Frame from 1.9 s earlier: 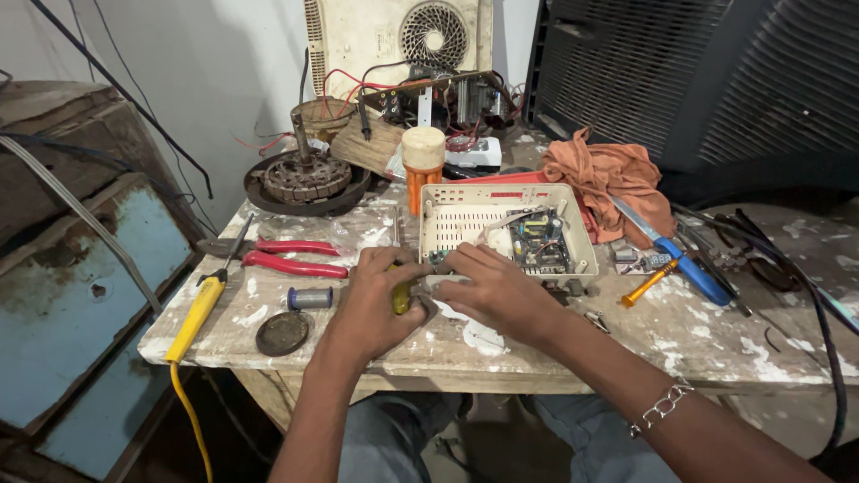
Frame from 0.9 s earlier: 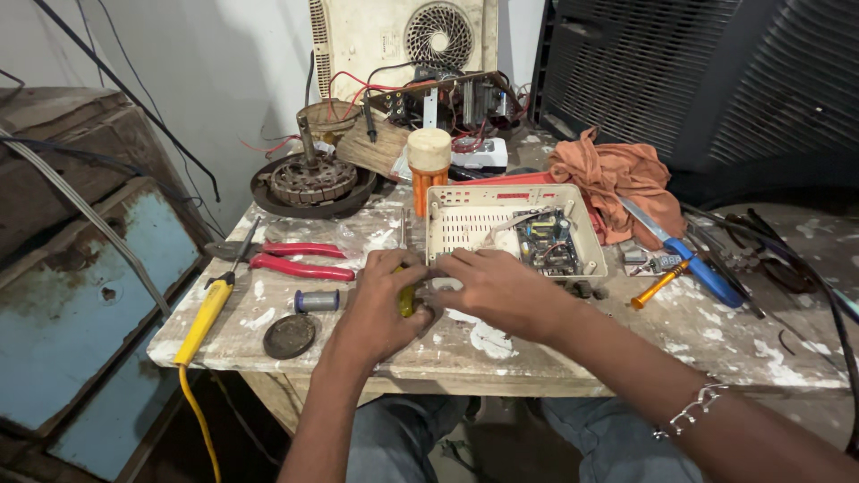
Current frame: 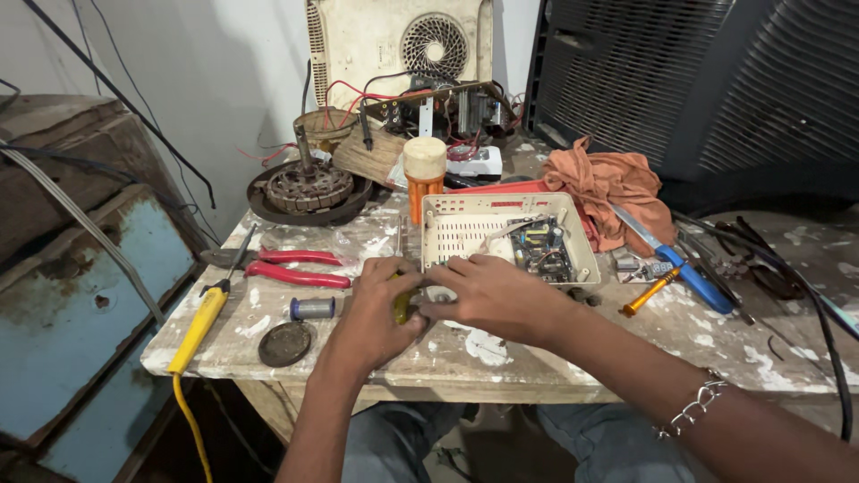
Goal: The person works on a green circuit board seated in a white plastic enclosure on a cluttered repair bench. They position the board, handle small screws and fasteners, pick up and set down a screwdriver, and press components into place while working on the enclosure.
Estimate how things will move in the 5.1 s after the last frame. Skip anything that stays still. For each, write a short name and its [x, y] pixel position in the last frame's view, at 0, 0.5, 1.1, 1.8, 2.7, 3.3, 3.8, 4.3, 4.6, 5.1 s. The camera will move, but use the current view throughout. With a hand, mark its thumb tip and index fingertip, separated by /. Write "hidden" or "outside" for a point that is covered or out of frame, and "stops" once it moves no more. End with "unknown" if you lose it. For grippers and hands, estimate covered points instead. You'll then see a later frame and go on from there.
right hand: [457, 315]/[434, 307] [453, 320]/[441, 312] [468, 313]/[444, 305] [479, 315]/[436, 305] [483, 312]/[430, 305] stops

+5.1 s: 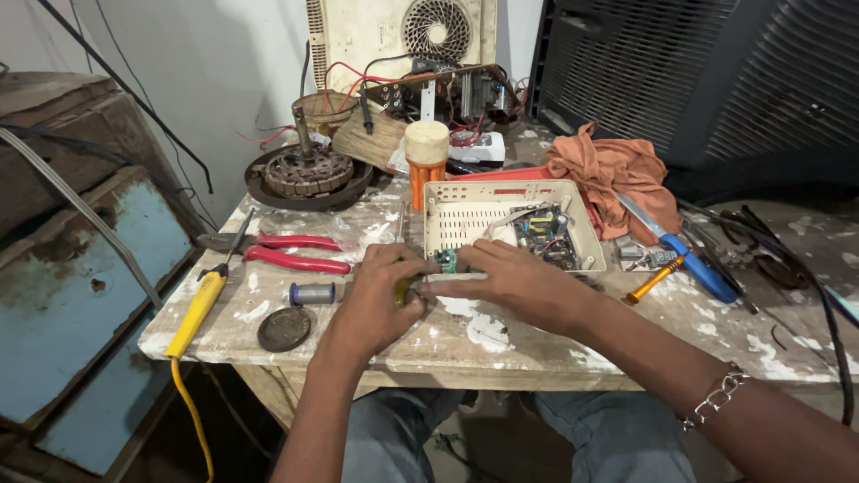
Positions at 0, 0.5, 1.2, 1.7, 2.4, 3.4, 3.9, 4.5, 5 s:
small green circuit board: [451, 260] [450, 260] [451, 260] [450, 260] [449, 260] [450, 260] [449, 260] [471, 255] [471, 255]
right hand: [485, 297]/[439, 289] [484, 300]/[441, 289] [483, 301]/[442, 287] [485, 299]/[436, 289] [483, 298]/[438, 288] [484, 300]/[441, 288] [482, 300]/[441, 288] [454, 313]/[449, 303] [451, 316]/[459, 303]

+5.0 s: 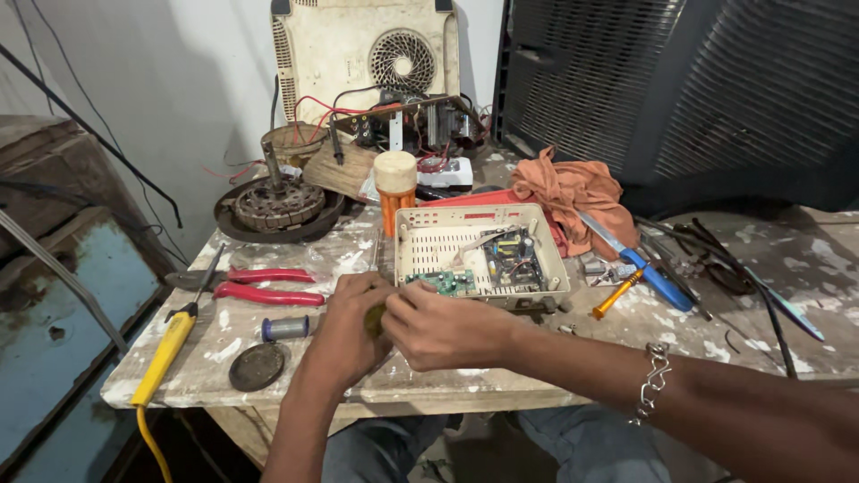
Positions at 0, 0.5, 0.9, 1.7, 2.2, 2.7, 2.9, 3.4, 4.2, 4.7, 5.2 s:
white plastic enclosure: [478, 255] [478, 255] [478, 255] [499, 239] stops
left hand: [392, 330]/[402, 297] [394, 334]/[405, 295] [393, 340]/[409, 277] [436, 285]/[442, 240] [437, 283]/[439, 244] [431, 278]/[436, 239] [434, 284]/[436, 241] [440, 294]/[438, 242] [428, 280]/[431, 242] [436, 285]/[434, 243] [442, 291]/[436, 245]
right hand: [428, 340]/[435, 327] [420, 340]/[431, 320] [426, 324]/[430, 305] [475, 304]/[462, 270] [473, 302]/[462, 270] [466, 294]/[457, 261] [453, 286]/[459, 264] [457, 289]/[461, 267] [463, 295]/[452, 268] [454, 292]/[452, 263] [451, 294]/[455, 265]

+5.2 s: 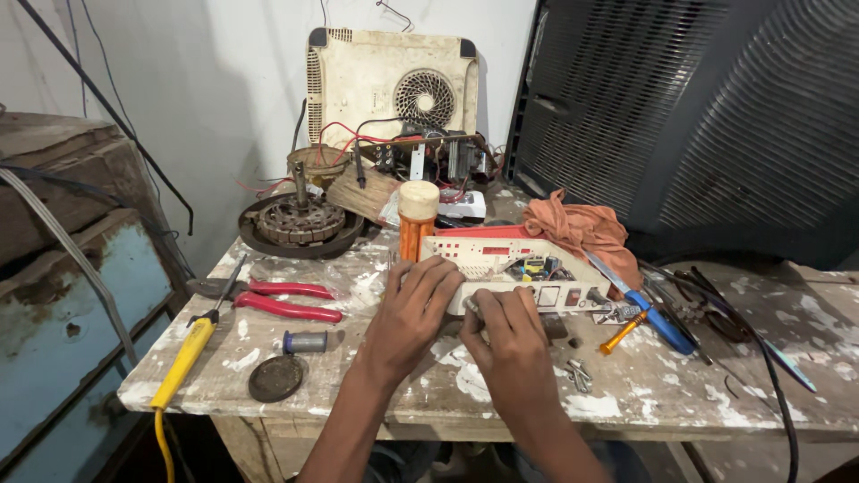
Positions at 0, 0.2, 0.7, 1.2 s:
right hand: [470, 322]/[478, 294] [468, 324]/[477, 295] [504, 325]/[514, 301] [502, 325]/[497, 300]

